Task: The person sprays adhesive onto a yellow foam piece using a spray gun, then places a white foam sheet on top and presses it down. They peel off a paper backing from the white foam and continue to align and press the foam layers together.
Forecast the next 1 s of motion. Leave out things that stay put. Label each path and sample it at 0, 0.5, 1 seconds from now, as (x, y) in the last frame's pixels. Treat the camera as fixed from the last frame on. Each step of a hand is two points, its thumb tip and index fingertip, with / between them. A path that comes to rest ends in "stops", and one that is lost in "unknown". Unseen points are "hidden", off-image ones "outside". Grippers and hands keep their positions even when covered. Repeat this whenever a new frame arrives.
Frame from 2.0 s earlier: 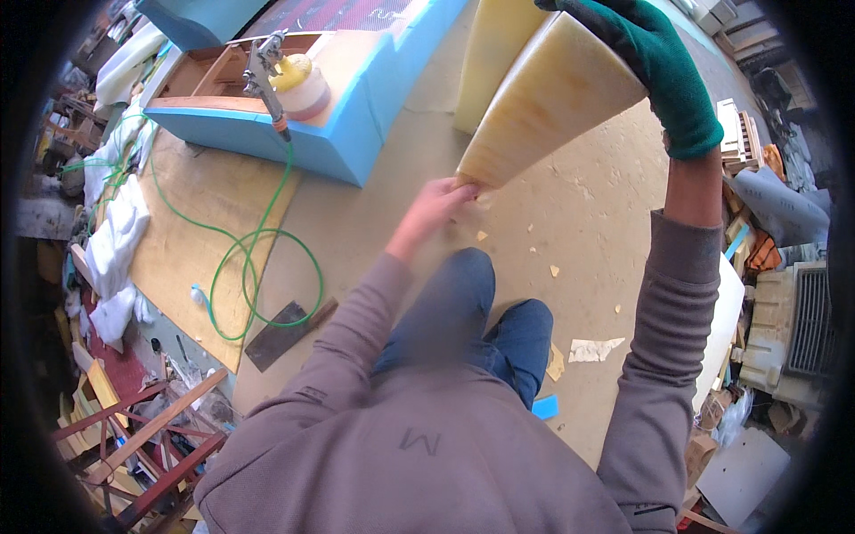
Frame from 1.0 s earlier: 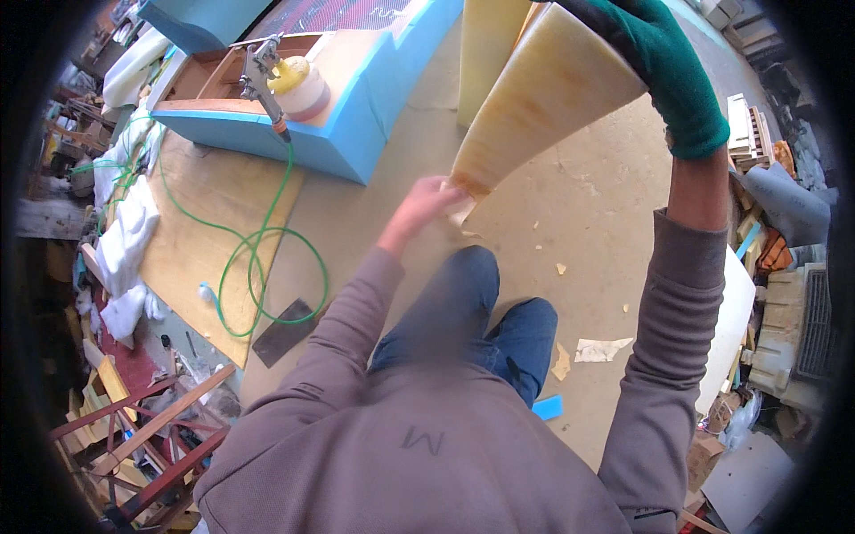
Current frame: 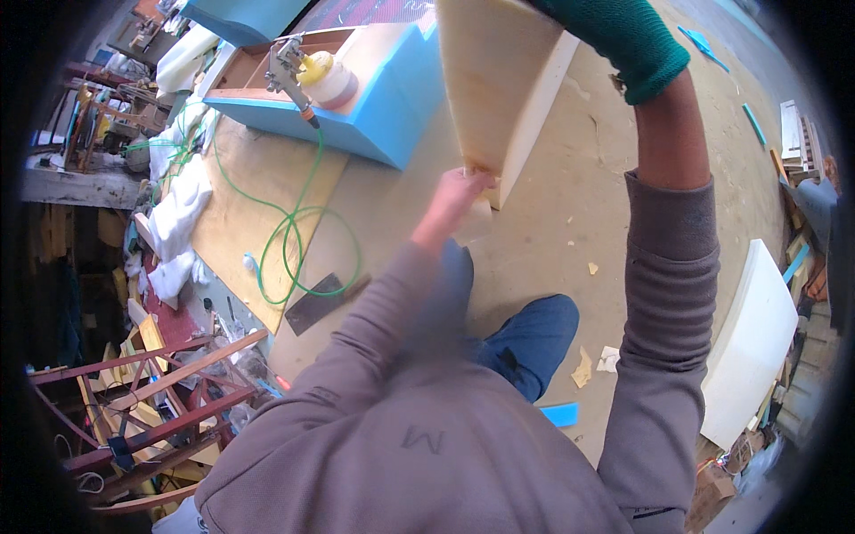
large white foam sheet: (501, 87) (542, 69) (599, 82)
left hand: (488, 176)/(489, 178) (474, 175)/(473, 172) (467, 191)/(463, 187)

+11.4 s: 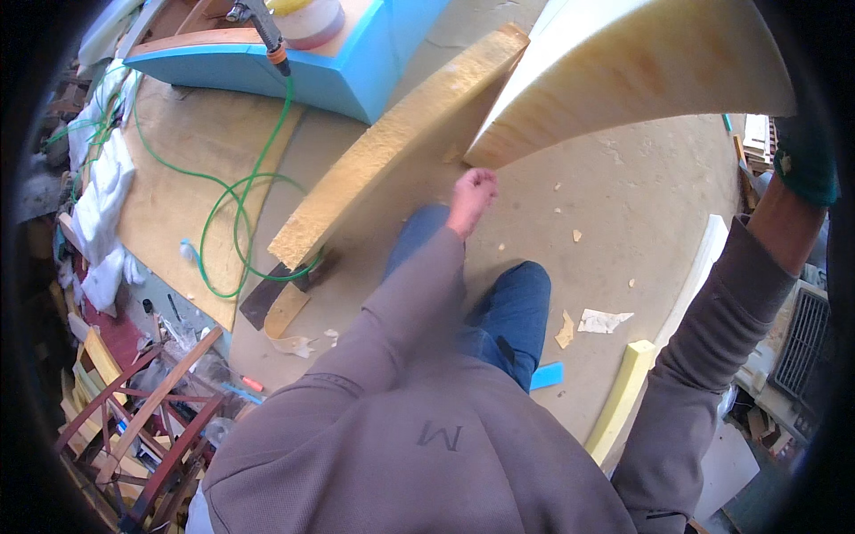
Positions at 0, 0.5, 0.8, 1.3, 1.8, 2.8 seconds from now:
large white foam sheet: hidden (620, 78) (632, 99) (651, 134) (653, 145) (625, 121)
yellow foam slab: (394, 144) (394, 144) (394, 144) (394, 144) (394, 144) (405, 115)
left hand: (495, 181)/(496, 184) (489, 157)/(488, 159) (490, 188)/(488, 194) (482, 146)/(464, 145) (510, 118)/(502, 127) (384, 168)/(368, 120)

